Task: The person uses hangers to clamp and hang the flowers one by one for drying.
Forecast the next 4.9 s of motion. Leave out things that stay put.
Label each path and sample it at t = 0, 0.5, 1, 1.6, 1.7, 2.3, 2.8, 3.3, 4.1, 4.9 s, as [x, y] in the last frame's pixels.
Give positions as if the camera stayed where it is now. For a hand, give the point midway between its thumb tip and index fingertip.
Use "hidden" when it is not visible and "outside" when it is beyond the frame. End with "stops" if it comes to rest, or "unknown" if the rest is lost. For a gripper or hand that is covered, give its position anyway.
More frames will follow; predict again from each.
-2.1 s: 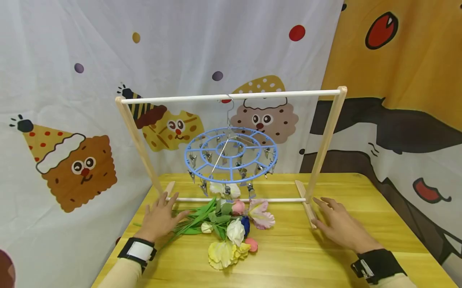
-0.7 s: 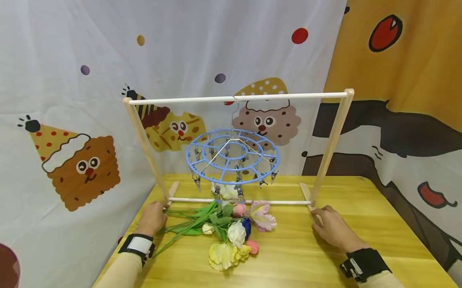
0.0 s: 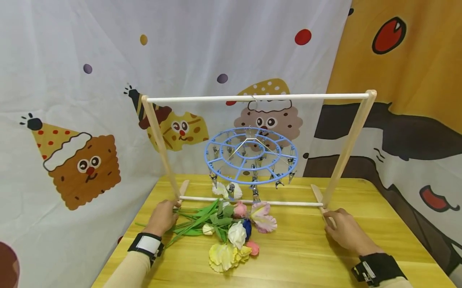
wooden rack with white rails: [258, 98] [269, 97] [275, 97] stops
round blue clip hanger: [251, 153] [261, 154] [267, 153] stops
left hand: [180, 212] [188, 211] [190, 214] [190, 216] [190, 216] [205, 219] [216, 232] [223, 230] [233, 216] [246, 211]
right hand: [329, 222] [339, 222] [345, 225] [347, 226] [347, 226] [343, 225] [323, 226] [310, 225] [270, 221] [266, 218]

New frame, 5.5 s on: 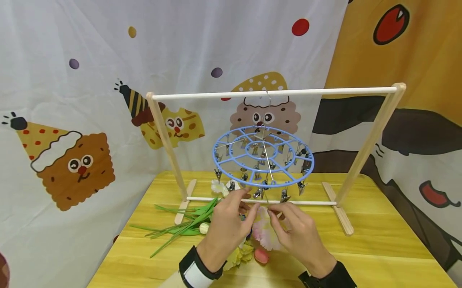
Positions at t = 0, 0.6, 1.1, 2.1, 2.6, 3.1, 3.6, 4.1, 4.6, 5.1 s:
pale pink ruffled flower: [265, 231] [265, 227] [267, 224] [268, 224] [267, 226] [267, 228] [264, 230] [263, 231] [258, 229] [256, 226]
left hand: [259, 199] [262, 194] [257, 192] [255, 185] [255, 190] [259, 193] [263, 195] [265, 196] [264, 197] [260, 198]
right hand: [272, 213] [271, 206] [272, 205] [275, 205] [275, 206] [276, 206] [277, 205] [274, 203] [273, 203] [271, 202]

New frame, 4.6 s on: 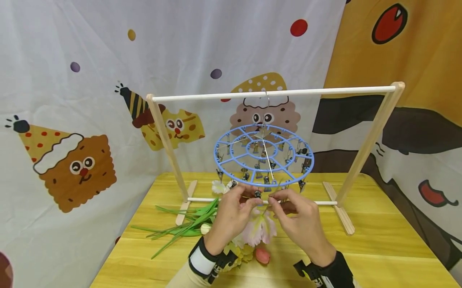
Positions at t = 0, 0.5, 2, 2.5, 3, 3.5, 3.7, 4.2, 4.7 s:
pale pink ruffled flower: [258, 229] [257, 227] [247, 224] [238, 221] [232, 216] [227, 203] stops
left hand: [264, 197] [259, 198] [260, 196] [249, 191] [240, 187] [218, 192] [212, 203] [203, 224] [198, 218]
right hand: [273, 203] [270, 202] [270, 204] [268, 219] [259, 241] [241, 245] [233, 245] [228, 239] [235, 232]

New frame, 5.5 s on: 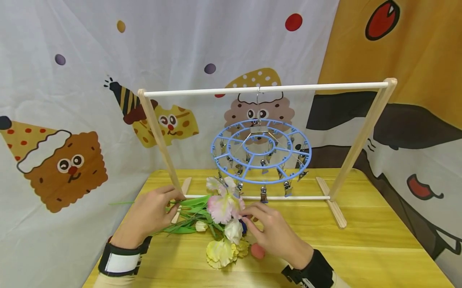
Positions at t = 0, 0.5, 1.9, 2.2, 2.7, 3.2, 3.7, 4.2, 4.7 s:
light blue tulip with green stem: [189, 205] [187, 209] [205, 214] [218, 218] [229, 215] [242, 216] [248, 217] [250, 217] [258, 218]
left hand: [183, 205] [175, 212] [199, 216] [212, 217] [222, 215] [235, 215] [242, 218] [229, 197] [216, 182]
right hand: [243, 220] [243, 219] [233, 207] [235, 209] [238, 214] [243, 216] [244, 219] [257, 223] [265, 224]

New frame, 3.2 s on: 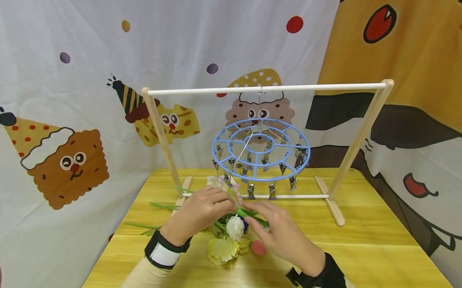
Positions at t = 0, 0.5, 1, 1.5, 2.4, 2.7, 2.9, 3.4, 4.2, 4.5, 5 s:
light blue tulip with green stem: [245, 213] [250, 214] [252, 214] [260, 215] [257, 205] [253, 203] [252, 200] [251, 200] [248, 198] stops
left hand: [237, 212] [244, 215] [231, 194] [219, 179] [246, 189] [248, 190] [246, 188] [242, 187] [244, 188] [247, 187] [247, 186]
right hand: [245, 213] [246, 216] [258, 220] [266, 221] [259, 210] [256, 205] stops

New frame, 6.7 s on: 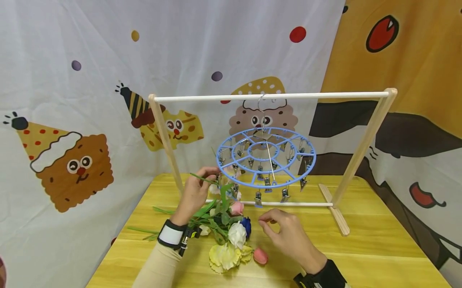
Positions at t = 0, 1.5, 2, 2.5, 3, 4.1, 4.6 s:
white rose: [237, 234] [236, 234] [239, 233] [260, 233] [280, 233] hidden [275, 238]
pink rose: [236, 208] [236, 208] [236, 208] hidden hidden [265, 212] [264, 213]
left hand: [220, 174] [204, 226] [204, 223] [214, 220] [229, 224] [229, 204] [238, 192]
right hand: [262, 224] [238, 228] [235, 227] [230, 224] [235, 228] [266, 222] [272, 218]

